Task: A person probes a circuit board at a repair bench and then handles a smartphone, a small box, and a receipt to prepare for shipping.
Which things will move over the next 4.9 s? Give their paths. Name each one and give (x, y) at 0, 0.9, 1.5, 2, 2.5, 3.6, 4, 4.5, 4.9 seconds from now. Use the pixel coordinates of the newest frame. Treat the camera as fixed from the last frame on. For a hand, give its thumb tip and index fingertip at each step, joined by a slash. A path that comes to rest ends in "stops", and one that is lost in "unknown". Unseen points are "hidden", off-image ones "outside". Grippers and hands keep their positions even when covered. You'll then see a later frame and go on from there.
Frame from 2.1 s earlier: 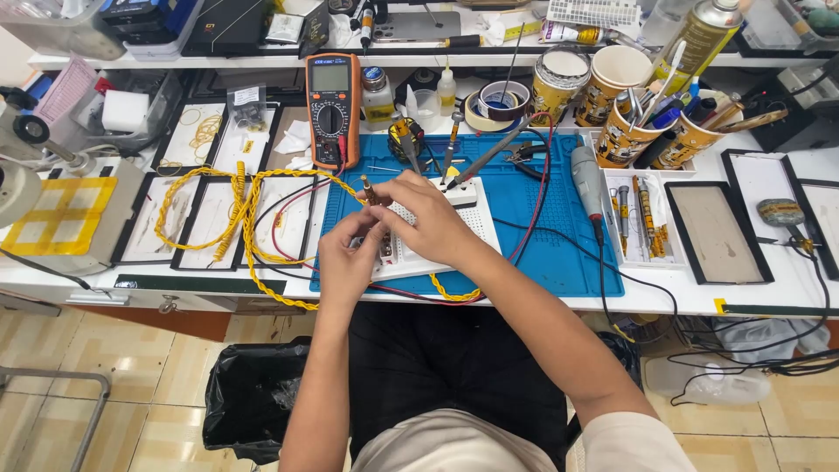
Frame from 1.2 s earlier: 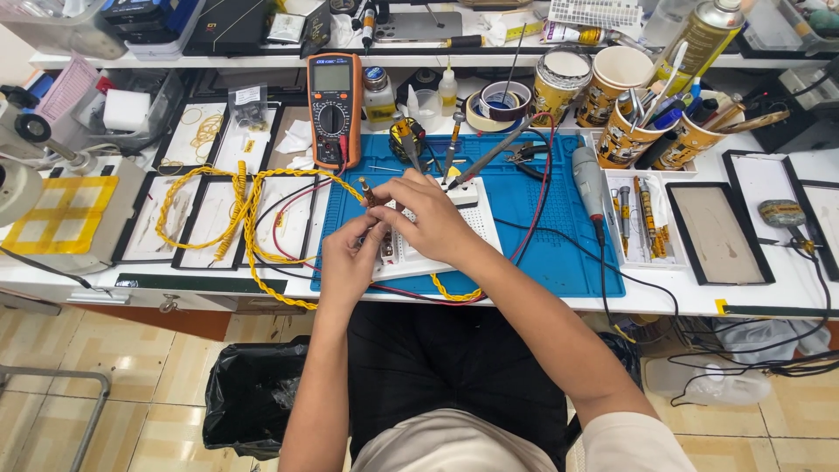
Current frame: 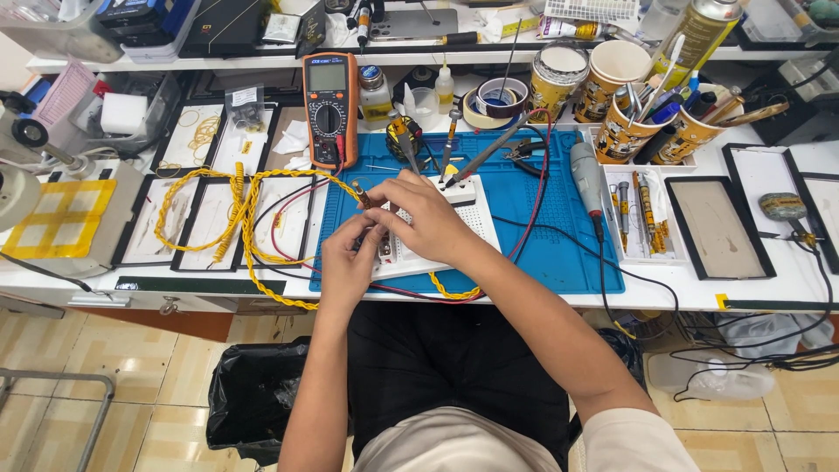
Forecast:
orange and black precision screwdriver: (368, 202) (422, 148) (395, 159) (394, 178) (492, 117) (492, 169) stops
small white fuse cover: hidden (354, 240) (370, 216) (386, 212) (404, 140) (415, 175) stops
left hand: (382, 221)/(390, 216) (357, 252)/(359, 217) (369, 229)/(356, 209) (385, 228)/(369, 202) (405, 154)/(409, 119) (424, 189)/(421, 161) stops
right hand: (371, 213)/(365, 203) (415, 157)/(409, 155) (401, 165)/(391, 167) (383, 187)/(382, 197) (492, 109)/(456, 121) (472, 163)/(456, 168) stops

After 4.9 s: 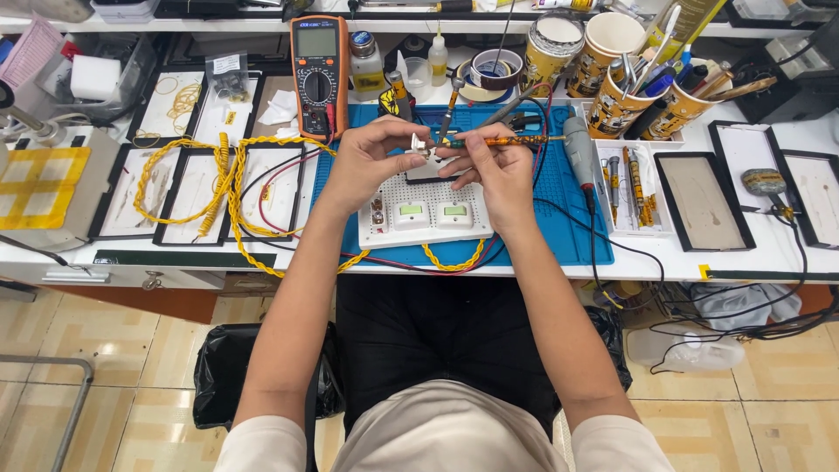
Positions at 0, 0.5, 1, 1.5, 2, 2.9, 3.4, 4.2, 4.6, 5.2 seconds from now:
orange and black precision screwdriver: (501, 142) (499, 144) (498, 147) (497, 149) (496, 149) (499, 146) (497, 147) (495, 149) (493, 152) (490, 155)
right hand: (472, 133)/(458, 139) (469, 136)/(447, 139) (462, 140)/(446, 136) (458, 145)/(449, 136) (454, 143)/(447, 137) (456, 145)/(452, 140) (457, 145)/(453, 142) (455, 146)/(449, 140) (450, 149)/(443, 138) (450, 155)/(445, 144)

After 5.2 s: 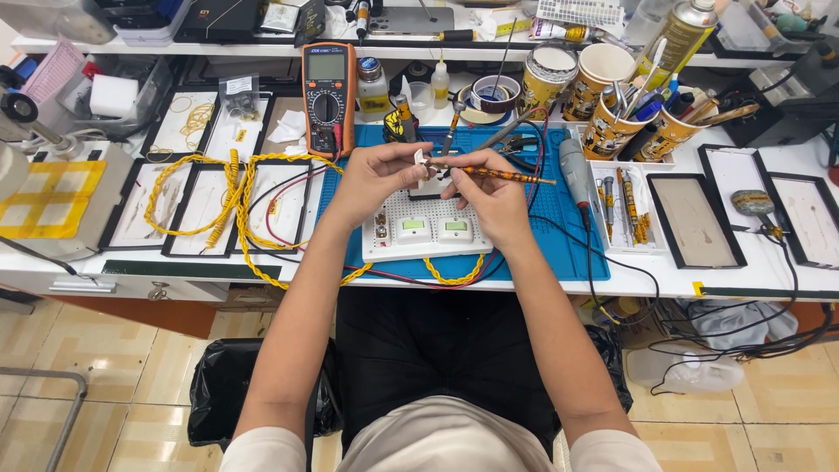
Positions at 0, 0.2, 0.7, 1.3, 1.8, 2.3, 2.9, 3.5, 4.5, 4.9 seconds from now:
orange and black precision screwdriver: (492, 173) (492, 174) (492, 173) (498, 167) (499, 166) (500, 165) (500, 164) (500, 164) (499, 163) (509, 166)
small white fuse cover: (421, 159) (421, 159) (420, 160) (424, 174) (423, 174) (424, 174) (424, 175) (426, 174) (413, 156) (363, 204)
left hand: (429, 172)/(430, 145) (428, 171)/(432, 146) (428, 173)/(431, 147) (431, 189)/(429, 167) (432, 189)/(430, 168) (432, 190)/(429, 168) (434, 191)/(430, 169) (435, 189)/(433, 168) (421, 166)/(414, 132) (367, 196)/(362, 180)
right hand: (453, 172)/(449, 162) (452, 174)/(448, 163) (450, 172)/(446, 162) (456, 168)/(456, 168) (455, 166)/(456, 168) (455, 166)/(457, 169) (457, 166)/(459, 172) (457, 164)/(459, 169) (475, 152)/(470, 164) (474, 157)/(468, 172)

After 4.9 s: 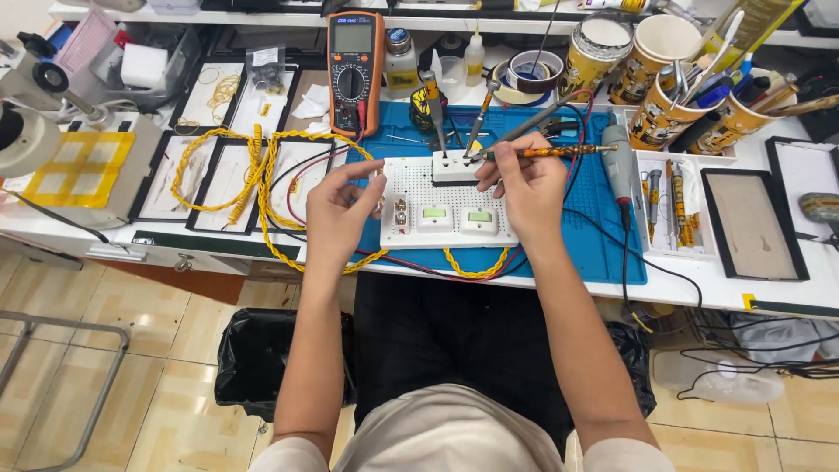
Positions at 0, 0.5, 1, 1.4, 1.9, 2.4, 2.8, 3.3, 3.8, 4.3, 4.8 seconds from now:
orange and black precision screwdriver: (540, 152) (526, 152) (511, 138) (520, 135) (512, 135) (516, 131) (514, 132) (505, 138) (506, 134) (462, 131) (423, 126)
small white fuse cover: (379, 186) (372, 187) (379, 186) (380, 188) (365, 188) (400, 194) (403, 194) (402, 202) (383, 196) (380, 199) (381, 207)
left hand: (384, 179)/(380, 161) (379, 185)/(377, 167) (373, 192)/(377, 170) (375, 198)/(382, 176) (368, 187)/(366, 169) (406, 185)/(404, 176) (412, 192)/(403, 182) (413, 196)/(399, 182) (396, 189)/(388, 172) (374, 201)/(372, 182) (376, 200)/(372, 178)
right hand: (501, 141)/(494, 157) (478, 150)/(479, 159) (476, 154)/(511, 105) (483, 151)/(501, 111) (476, 151)/(495, 108) (477, 152)/(494, 110) (474, 156)/(488, 115) (470, 157)/(484, 117) (470, 156)/(484, 115) (443, 161)/(511, 66) (413, 166)/(428, 88)

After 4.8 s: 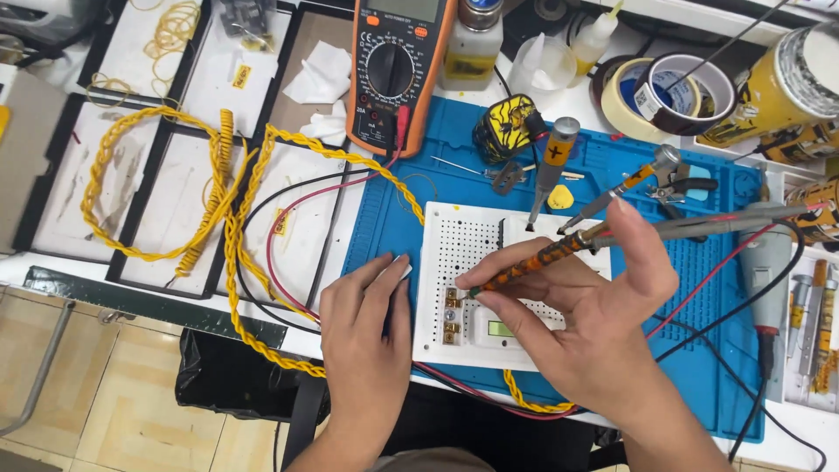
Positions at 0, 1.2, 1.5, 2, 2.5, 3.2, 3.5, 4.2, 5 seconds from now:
orange and black precision screwdriver: (537, 260) (507, 287) (499, 293) (486, 314) (486, 331) (477, 339) (472, 337) (474, 346) (466, 343)
small white fuse cover: (405, 271) (408, 281) (405, 284) (398, 299) stops
left hand: (406, 291)/(405, 261) (411, 292)/(412, 269) (411, 301)/(413, 279) (437, 358)/(422, 305) (467, 390)/(460, 303) (465, 395)/(436, 281) (467, 399)/(444, 290) (467, 362)/(476, 338) (471, 373)/(464, 356)
right hand: (493, 299)/(584, 219) (476, 322)/(540, 253) (469, 334)/(525, 253) (460, 350)/(505, 270) (473, 347)/(504, 288) (451, 365)/(482, 296) (450, 352)/(479, 297) (477, 385)/(480, 333) (451, 364)/(468, 340)

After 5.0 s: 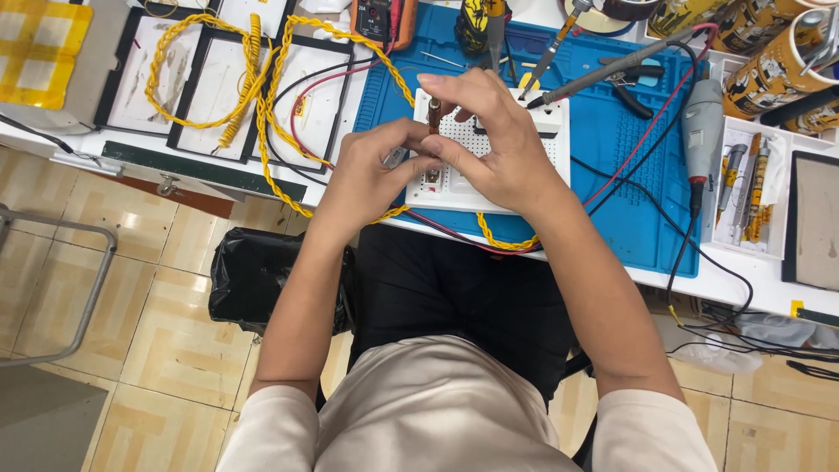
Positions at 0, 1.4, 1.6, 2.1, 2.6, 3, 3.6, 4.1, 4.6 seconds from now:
orange and black precision screwdriver: (434, 122) (435, 115) (438, 114) (456, 92) (497, 73) (462, 132) stops
small white fuse cover: (395, 157) (395, 157) (395, 157) (389, 149) (419, 140) (434, 162) (434, 169) stops
left hand: (441, 159)/(436, 148) (435, 157)/(438, 145) (390, 181)/(399, 119) (386, 162)/(406, 124) (419, 138)/(428, 119) (434, 152)/(433, 137) (448, 185)/(438, 155) (447, 184)/(440, 162) (456, 192)/(444, 155)
right hand: (425, 141)/(428, 87) (435, 132)/(438, 73) (434, 130)/(438, 65) (446, 116)/(469, 32) (491, 95)/(494, 9) (445, 135)/(436, 126) (440, 145)/(436, 133) (440, 147)/(438, 138) (444, 147)/(444, 141)

